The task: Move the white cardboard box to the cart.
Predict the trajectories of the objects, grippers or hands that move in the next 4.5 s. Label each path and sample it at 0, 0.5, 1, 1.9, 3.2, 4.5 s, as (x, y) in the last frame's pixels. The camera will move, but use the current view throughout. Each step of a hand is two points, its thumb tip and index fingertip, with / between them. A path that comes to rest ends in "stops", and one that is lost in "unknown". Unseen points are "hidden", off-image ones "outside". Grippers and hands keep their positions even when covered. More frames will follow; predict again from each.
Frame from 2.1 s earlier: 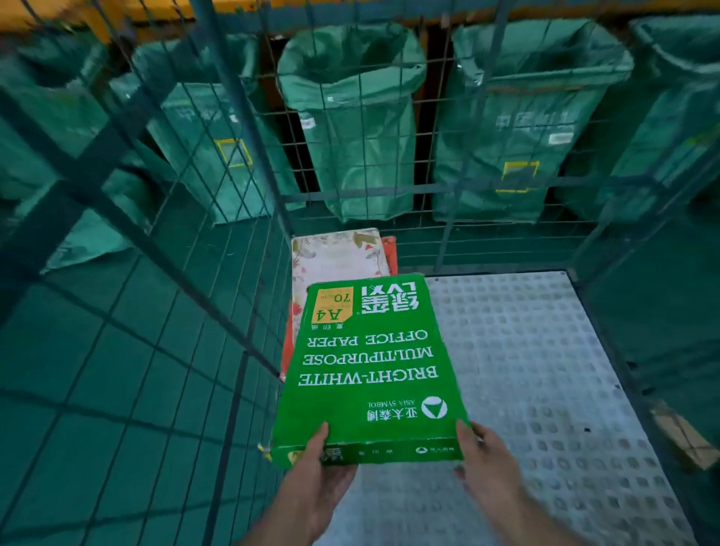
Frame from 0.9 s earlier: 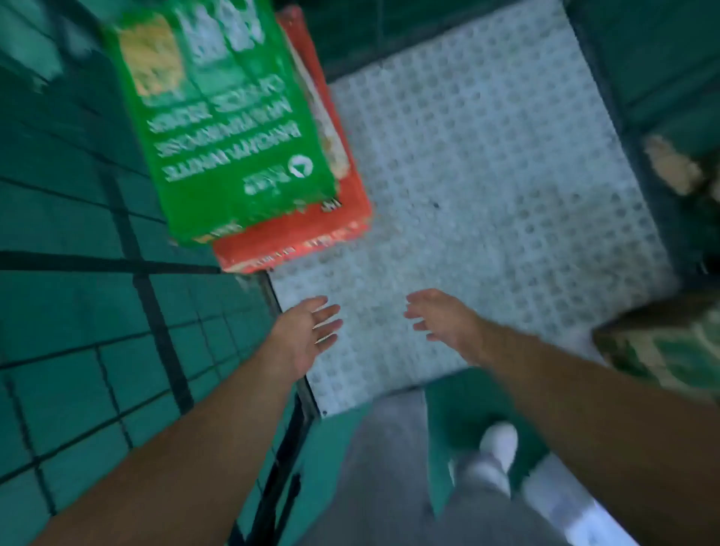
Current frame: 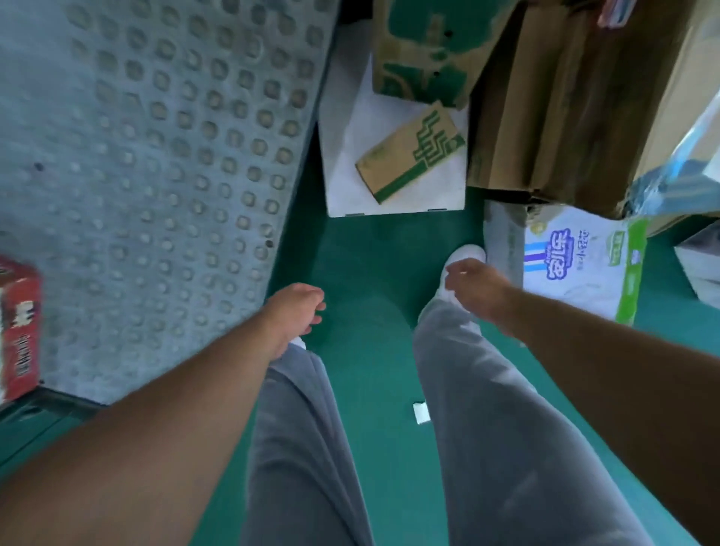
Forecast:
white ART ME box: (382, 141) (382, 141) (400, 179) hidden hidden outside
left hand: (319, 294)/(328, 296) (344, 227)/(341, 219) (354, 254)/(342, 248) unknown
right hand: (454, 280)/(449, 276) (458, 221)/(466, 214) (465, 222)/(468, 225) unknown

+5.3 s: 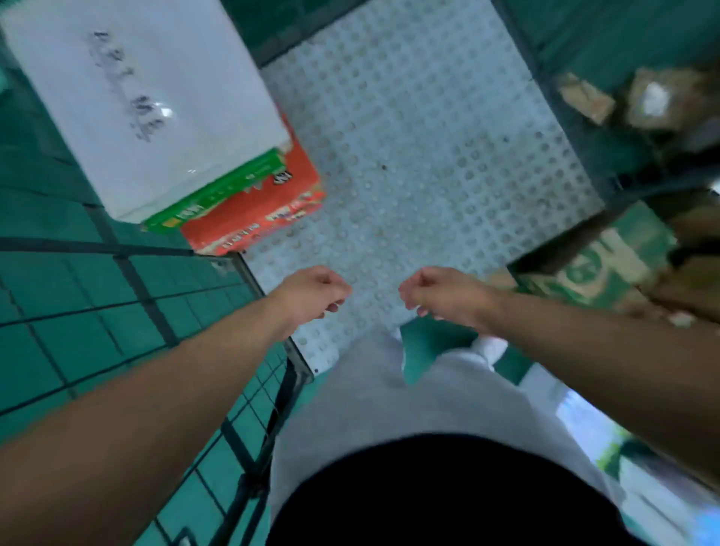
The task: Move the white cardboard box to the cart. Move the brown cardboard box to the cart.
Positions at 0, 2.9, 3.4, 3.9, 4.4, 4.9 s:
brown HYNAUT cartoon box: (719, 401) (719, 401) (719, 401) outside outside outside
left hand: (350, 289)/(346, 293) (640, 519)/(625, 500) (702, 387)/(653, 369) (693, 355)/(659, 349) outside outside
right hand: (404, 298)/(401, 295) outside outside/(719, 466) outside outside outside

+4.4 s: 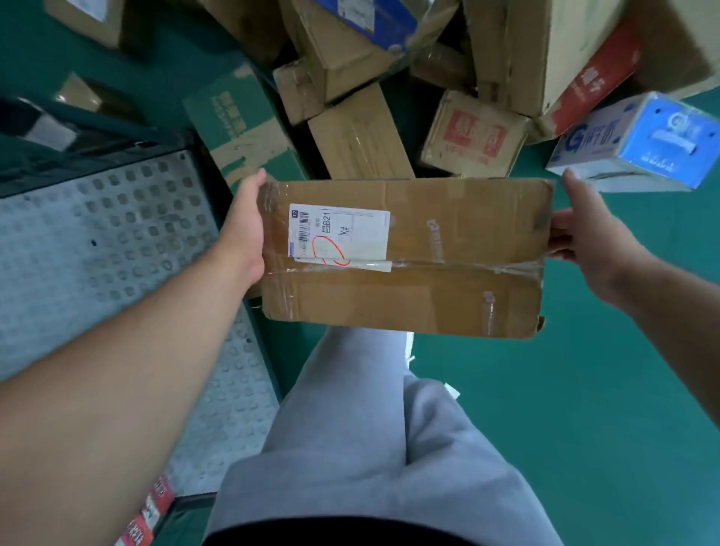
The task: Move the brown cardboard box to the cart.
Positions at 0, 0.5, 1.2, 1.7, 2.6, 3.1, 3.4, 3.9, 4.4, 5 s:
brown HYNAUT cartoon box: (405, 257) (378, 374) outside outside outside outside (19, 369) (14, 371) outside (14, 395)
left hand: (264, 169)/(300, 196) (155, 463)/(211, 444) outside outside outside outside unknown
right hand: (564, 175)/(510, 236) (564, 403)/(502, 386) outside outside outside outside outside outside outside (115, 429)/(121, 430)

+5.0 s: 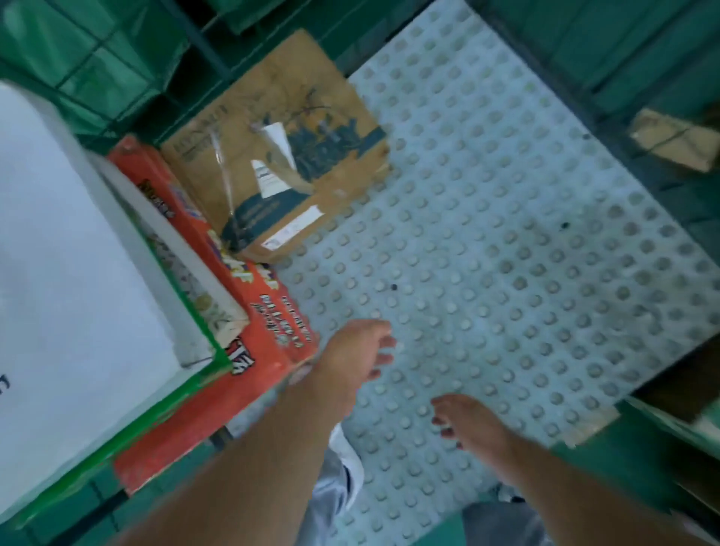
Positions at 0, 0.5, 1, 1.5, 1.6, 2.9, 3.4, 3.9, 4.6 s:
green fresh fruit box with tan tape: (686, 405) (686, 405) (686, 405) (686, 405) (686, 405) outside outside outside outside
left hand: (389, 325)/(394, 328) outside outside outside outside outside unknown
right hand: (439, 413)/(431, 415) outside outside outside outside outside outside (529, 67)/(519, 5) (526, 97)/(511, 114)

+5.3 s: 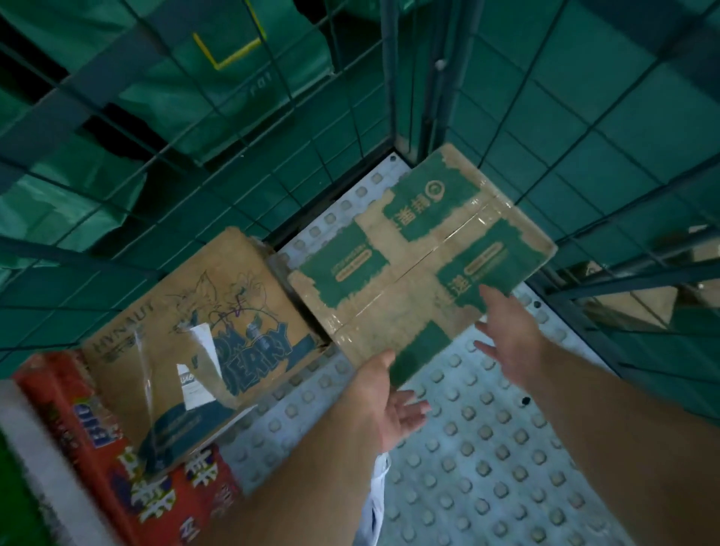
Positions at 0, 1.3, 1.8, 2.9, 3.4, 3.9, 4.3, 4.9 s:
green fresh fruit box with tan tape: (422, 261) (365, 233) stops
left hand: (396, 353)/(391, 369) outside outside outside unknown
right hand: (480, 291)/(486, 291) outside outside outside outside unknown

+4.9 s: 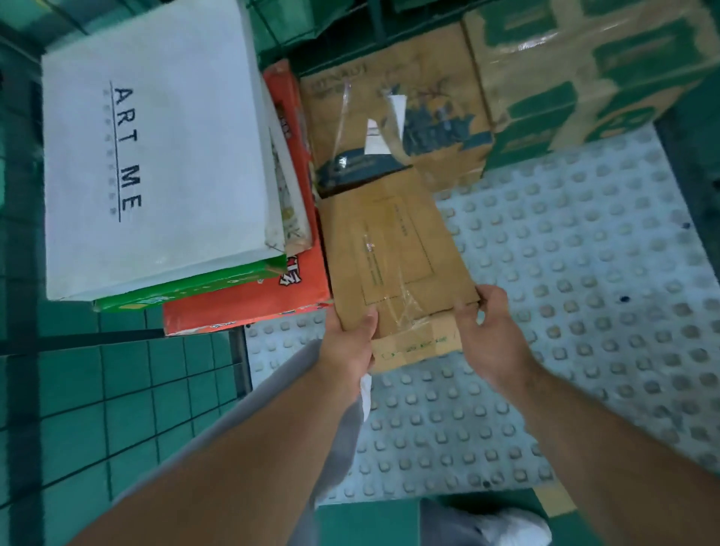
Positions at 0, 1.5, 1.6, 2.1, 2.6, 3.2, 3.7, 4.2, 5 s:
small brown postal box: (555, 499) (555, 499) (555, 499) (555, 499) (555, 499) (570, 498) (571, 491) outside outside
left hand: (374, 310)/(358, 298) (389, 317)/(389, 326) (406, 335)/(396, 341) outside outside (606, 513)/(604, 496) (602, 521)/(589, 493) outside unknown
right hand: (463, 298)/(472, 292) (575, 502)/(564, 508) (600, 523)/(590, 526) outside outside (539, 529)/(530, 512) (570, 537)/(556, 520) outside unknown

